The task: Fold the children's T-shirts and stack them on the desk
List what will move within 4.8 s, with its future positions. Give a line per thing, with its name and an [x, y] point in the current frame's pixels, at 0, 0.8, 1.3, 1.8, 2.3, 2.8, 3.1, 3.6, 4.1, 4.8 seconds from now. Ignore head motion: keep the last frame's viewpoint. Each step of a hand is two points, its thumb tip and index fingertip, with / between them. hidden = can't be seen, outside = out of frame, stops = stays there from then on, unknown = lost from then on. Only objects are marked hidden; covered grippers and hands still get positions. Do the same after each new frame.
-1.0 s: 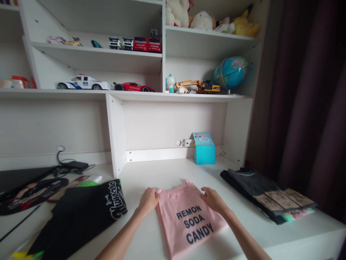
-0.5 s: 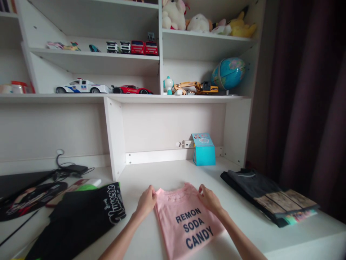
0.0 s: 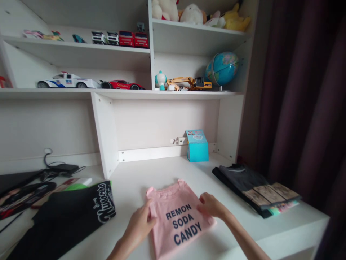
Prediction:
pink T-shirt with REMON SODA CANDY print: [178, 218] [254, 176] [253, 182] [249, 197] stops
black T-shirt with white script lettering: [70, 218] [70, 218] [70, 218] [62, 226] [69, 220] [137, 217] [178, 220] [183, 220] [183, 223] [185, 224]
left hand: [152, 219]/[153, 203] [233, 175]/[236, 169] [209, 217]/[214, 201] [94, 205]/[96, 202] [74, 213]/[75, 221] [176, 183]/[181, 176] [172, 209]/[172, 191] [171, 214]/[170, 209] [160, 216]/[162, 225] [169, 215]/[172, 202]
right hand: [200, 207]/[200, 207] [276, 167]/[273, 167] unknown

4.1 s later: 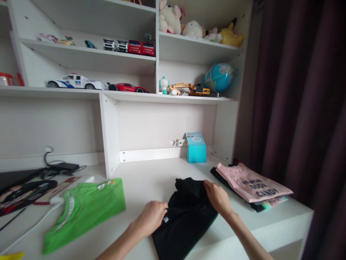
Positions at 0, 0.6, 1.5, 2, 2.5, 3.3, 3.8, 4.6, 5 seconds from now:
black T-shirt with white script lettering: [185, 215] [188, 213] [204, 223] [216, 231] [186, 205] [180, 215] [174, 207] [170, 200] [170, 202]
left hand: [164, 208]/[166, 217] [174, 203]/[176, 193] unknown
right hand: [207, 184]/[203, 186] [177, 219]/[174, 202] unknown

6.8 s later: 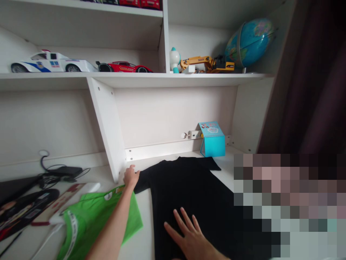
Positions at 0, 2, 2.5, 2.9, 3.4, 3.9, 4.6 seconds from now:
black T-shirt with white script lettering: [195, 206] [206, 207] [203, 205] [205, 208] [205, 203] [203, 204] [201, 210]
left hand: [140, 170]/[136, 166] [152, 151]/[152, 153] [171, 155]/[170, 153] [177, 173]/[173, 167] [178, 173]/[177, 169] [174, 171]/[172, 162] [172, 170]/[171, 165]
right hand: outside/[165, 221] [209, 233]/[205, 231] unknown

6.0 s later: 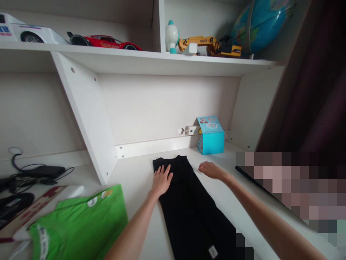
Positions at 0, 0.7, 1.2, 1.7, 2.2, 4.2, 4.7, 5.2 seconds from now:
black T-shirt with white script lettering: [189, 206] [186, 199] [196, 211] [194, 222] [195, 223] hidden hidden [205, 257]
left hand: [172, 173]/[170, 165] [174, 173]/[173, 167] [175, 174]/[173, 167] [170, 171]/[170, 173] [170, 168]/[168, 166] unknown

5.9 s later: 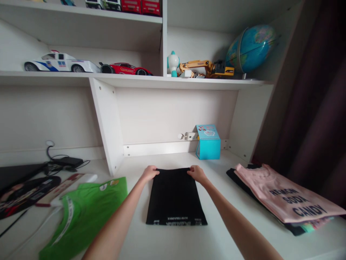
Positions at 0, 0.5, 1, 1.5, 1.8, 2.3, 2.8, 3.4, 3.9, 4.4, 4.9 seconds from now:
black T-shirt with white script lettering: [175, 196] [180, 187] [195, 225] [202, 210] [202, 217] [211, 223] [267, 246] [306, 201] [289, 205] stops
green T-shirt with Cheers beer print: [88, 213] [88, 213] [88, 213] [88, 213] [88, 213] [88, 213] [88, 213] [88, 213] [89, 218] [96, 212] [102, 219]
left hand: [161, 173]/[159, 173] [163, 166]/[164, 164] [164, 175]/[170, 168] [178, 202]/[183, 198] [174, 197]/[174, 188] [175, 204]/[175, 194] [201, 224]/[199, 204] [266, 211]/[252, 180] [121, 197]/[118, 190] [84, 207]/[82, 211] [102, 217]/[91, 225]
right hand: [187, 170]/[188, 170] [192, 163]/[194, 164] [202, 194]/[195, 188] [213, 216]/[209, 220] [214, 212]/[209, 197] [222, 213]/[213, 203] [249, 222]/[235, 209] [277, 188]/[270, 177] [257, 195]/[253, 188] [220, 195]/[217, 191] [196, 212]/[190, 205]

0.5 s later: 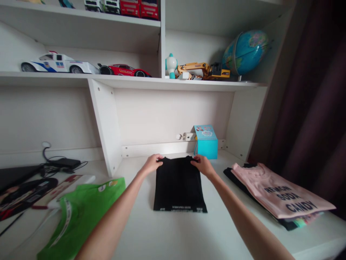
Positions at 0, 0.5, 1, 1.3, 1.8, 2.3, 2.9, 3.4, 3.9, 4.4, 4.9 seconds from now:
black T-shirt with white script lettering: [178, 185] [191, 214] [199, 206] [199, 213] [208, 219] [259, 237] [296, 195] [281, 200] stops
green T-shirt with Cheers beer print: [84, 213] [84, 213] [84, 213] [84, 213] [84, 213] [84, 213] [84, 213] [88, 218] [95, 213] [101, 219] [127, 226]
left hand: [162, 166]/[163, 164] [163, 175]/[169, 168] [176, 201]/[181, 197] [173, 196]/[172, 187] [174, 202]/[174, 193] [199, 222]/[197, 202] [261, 207]/[247, 178] [120, 197]/[117, 190] [82, 207]/[80, 212] [101, 217]/[90, 226] outside/[151, 236]
right hand: [190, 163]/[192, 164] [199, 192]/[193, 187] [211, 213]/[207, 218] [211, 210]/[207, 195] [219, 210]/[211, 201] [245, 218]/[232, 206] [271, 185]/[265, 175] [253, 193]/[249, 186] [218, 193]/[214, 189] [194, 210]/[188, 203] [159, 247]/[157, 249]

